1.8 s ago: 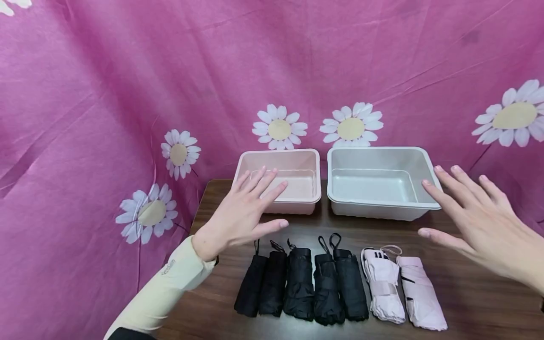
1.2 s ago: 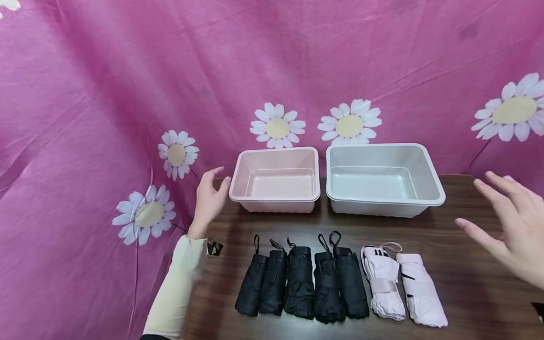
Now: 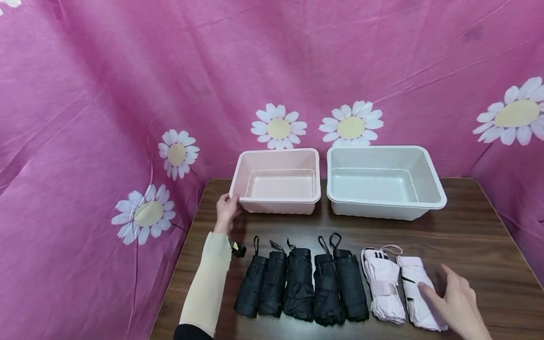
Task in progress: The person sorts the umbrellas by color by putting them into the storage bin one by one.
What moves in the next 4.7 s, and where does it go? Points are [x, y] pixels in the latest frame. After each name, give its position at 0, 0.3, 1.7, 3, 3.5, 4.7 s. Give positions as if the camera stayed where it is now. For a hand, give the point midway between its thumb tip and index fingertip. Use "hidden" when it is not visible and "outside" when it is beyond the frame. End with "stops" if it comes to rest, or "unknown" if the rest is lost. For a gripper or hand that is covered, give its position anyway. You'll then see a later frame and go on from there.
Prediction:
slim pale pink folded umbrella: [422, 293] [422, 291] [420, 287] [432, 255] [422, 229] [386, 182]
right hand: [445, 277] [435, 288] [433, 295] [444, 263] [435, 236] [397, 186]

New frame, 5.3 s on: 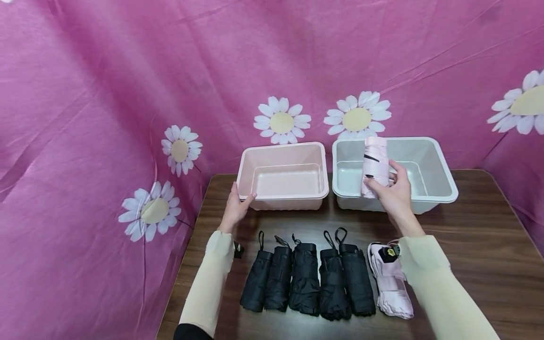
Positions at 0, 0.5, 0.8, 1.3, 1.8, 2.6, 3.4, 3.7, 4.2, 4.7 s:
slim pale pink folded umbrella: [375, 167] [369, 165] [367, 163] [363, 163] [345, 178] stops
right hand: [387, 170] [380, 166] [378, 165] [375, 164] [381, 168] [419, 170] [409, 235] [406, 257] [404, 273] [403, 281]

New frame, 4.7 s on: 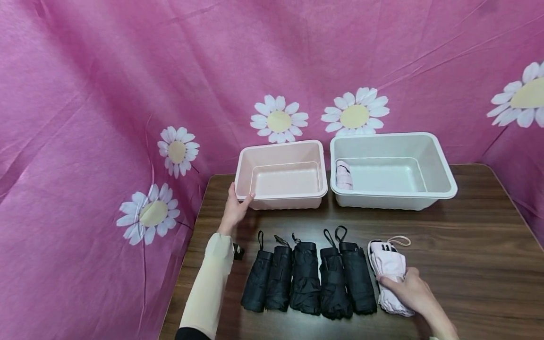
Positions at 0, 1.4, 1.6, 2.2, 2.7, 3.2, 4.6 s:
bulky pale pink folded umbrella: [391, 278] [390, 276] [389, 273] [386, 264] [386, 253] [390, 241] [397, 181]
right hand: [403, 279] [401, 277] [403, 274] [400, 267] [396, 257] [403, 249] [409, 188]

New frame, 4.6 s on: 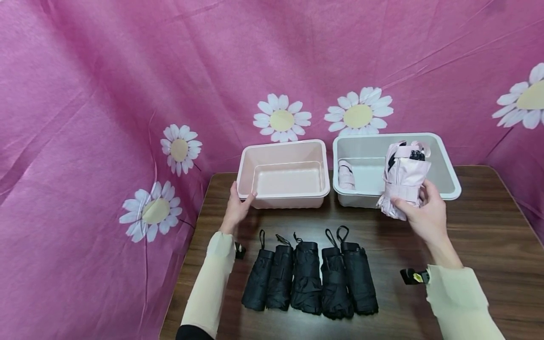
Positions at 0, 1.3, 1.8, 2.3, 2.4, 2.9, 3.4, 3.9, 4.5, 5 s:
bulky pale pink folded umbrella: [404, 181] [391, 168] [387, 163] [373, 166] [388, 175] stops
right hand: [413, 189] [405, 168] [403, 166] [402, 168] [401, 169] [413, 173] [429, 176] [392, 232] [376, 268] [369, 277]

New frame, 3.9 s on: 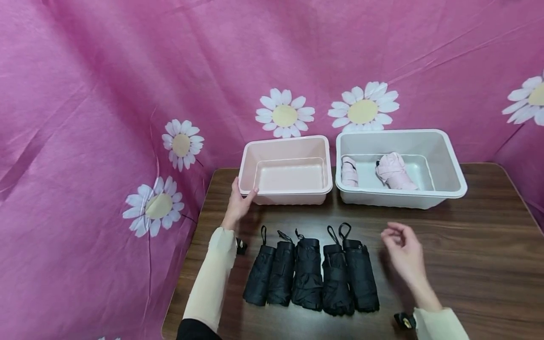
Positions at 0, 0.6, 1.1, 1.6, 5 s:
smooth black folded umbrella: [361, 276] [361, 276] [361, 276] [360, 275] [375, 196]
right hand: [395, 230] [378, 266] [371, 275] [370, 275] [383, 204]

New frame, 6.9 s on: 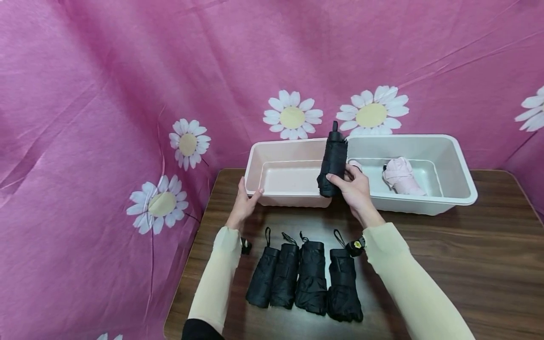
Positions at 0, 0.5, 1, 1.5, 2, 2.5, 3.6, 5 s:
smooth black folded umbrella: [333, 165] [327, 164] [326, 163] [314, 178] stops
right hand: [340, 168] [336, 165] [337, 164] [340, 171] [352, 171] [359, 190] [352, 276] [353, 287]

